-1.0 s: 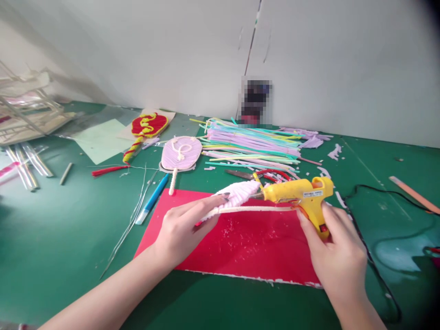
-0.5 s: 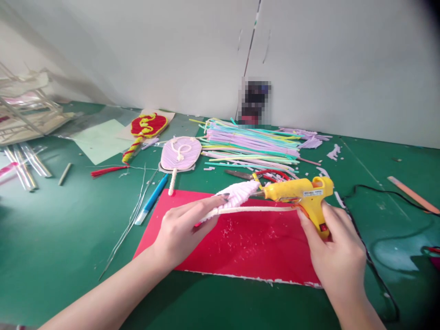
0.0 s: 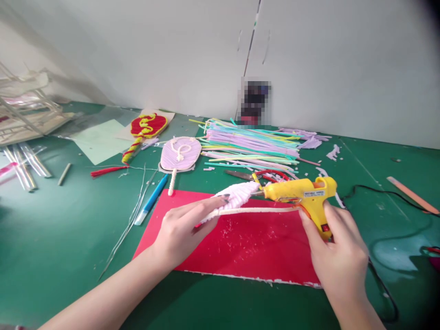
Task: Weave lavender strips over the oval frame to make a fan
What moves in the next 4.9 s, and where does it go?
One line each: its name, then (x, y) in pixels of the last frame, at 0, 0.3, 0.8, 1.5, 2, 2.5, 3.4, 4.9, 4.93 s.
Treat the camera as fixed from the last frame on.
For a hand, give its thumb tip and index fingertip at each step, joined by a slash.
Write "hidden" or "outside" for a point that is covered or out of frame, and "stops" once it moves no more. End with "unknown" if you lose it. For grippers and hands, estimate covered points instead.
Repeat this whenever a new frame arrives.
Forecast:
yellow hot glue gun: (309, 195) (313, 196) (316, 196) (332, 194) (335, 189) (334, 186) (326, 197) stops
lavender woven oval fan head: (230, 197) (230, 197) (230, 198) (229, 198) (225, 200) (223, 209) stops
cream pipe cleaner: (253, 210) (253, 210) (254, 210) (256, 209) (259, 218) (260, 237) (255, 237) (253, 221) (254, 221)
left hand: (211, 213)/(223, 206) (212, 213)/(223, 206) (212, 213)/(222, 206) (211, 213)/(221, 206) (216, 219)/(230, 212) (210, 229)/(233, 225) (226, 224)/(228, 226) (235, 229)/(244, 205) (236, 230)/(244, 205)
right hand: (302, 217)/(315, 199) (305, 217)/(322, 198) (306, 217)/(326, 199) (313, 214)/(339, 196) (314, 208)/(337, 194) (322, 201)/(332, 195) (286, 218)/(282, 214) (258, 217)/(256, 222) (258, 217)/(256, 222)

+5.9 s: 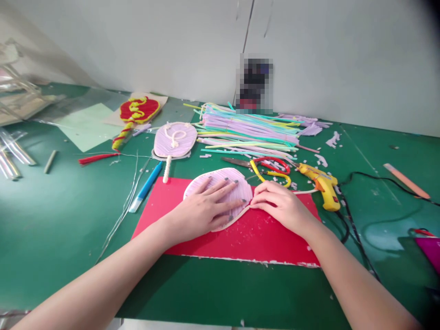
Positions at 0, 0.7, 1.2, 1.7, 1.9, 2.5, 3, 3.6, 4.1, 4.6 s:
left hand: (230, 217)/(245, 204) (233, 213)/(243, 206) (234, 212)/(244, 207) (234, 212)/(243, 207) (235, 211)/(243, 207) (235, 212)/(239, 212) (235, 211)/(239, 212) (235, 211)/(239, 211) (236, 211)/(235, 204) (235, 210)/(236, 206)
right hand: (255, 203)/(251, 208) (253, 202)/(251, 207) (254, 204)/(250, 207) (250, 211)/(248, 208) (249, 210)/(246, 210) (250, 208)/(244, 213) (248, 209)/(243, 213) stops

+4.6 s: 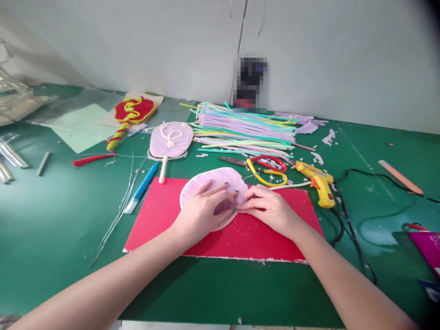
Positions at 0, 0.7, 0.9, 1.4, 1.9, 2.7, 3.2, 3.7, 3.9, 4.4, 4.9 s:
left hand: (232, 210)/(233, 206) (231, 209)/(235, 205) (231, 210)/(236, 205) (231, 210)/(237, 205) (230, 210)/(237, 206) (219, 197)/(231, 189) (222, 219)/(241, 202) (219, 220)/(240, 204) (219, 220)/(241, 204) (210, 213)/(235, 206) unknown

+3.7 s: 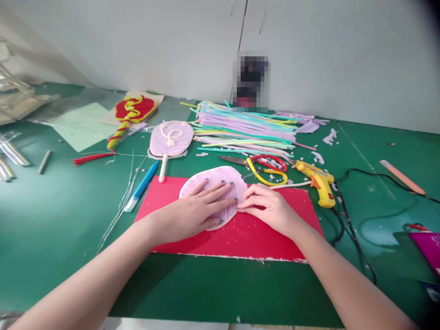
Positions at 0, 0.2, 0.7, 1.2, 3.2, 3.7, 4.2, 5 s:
left hand: (219, 219)/(240, 203) (219, 219)/(240, 203) (210, 212)/(234, 205) unknown

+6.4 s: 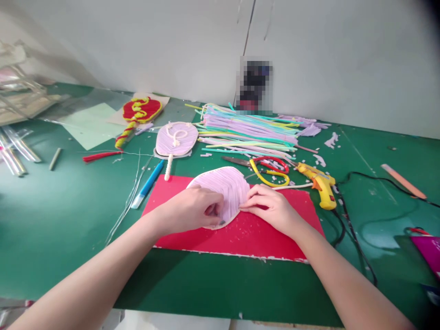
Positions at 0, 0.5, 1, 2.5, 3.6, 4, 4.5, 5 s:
left hand: (217, 221)/(213, 218) (222, 220)/(214, 218) (221, 218)/(213, 219) (221, 220)/(215, 217) (221, 215)/(213, 214) stops

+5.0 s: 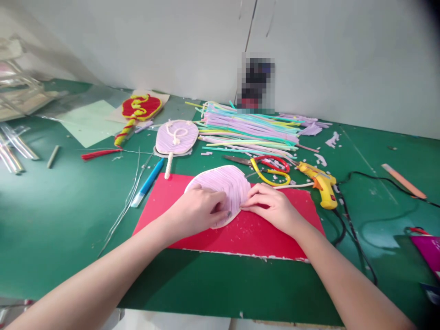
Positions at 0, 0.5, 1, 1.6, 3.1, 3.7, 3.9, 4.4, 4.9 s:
left hand: (224, 212)/(216, 215) (223, 212)/(216, 214) (222, 208)/(217, 213) (232, 207)/(234, 209) (231, 209)/(230, 208) (235, 208)/(230, 207) (234, 207)/(230, 208) (232, 206)/(231, 209) (235, 209)/(229, 207)

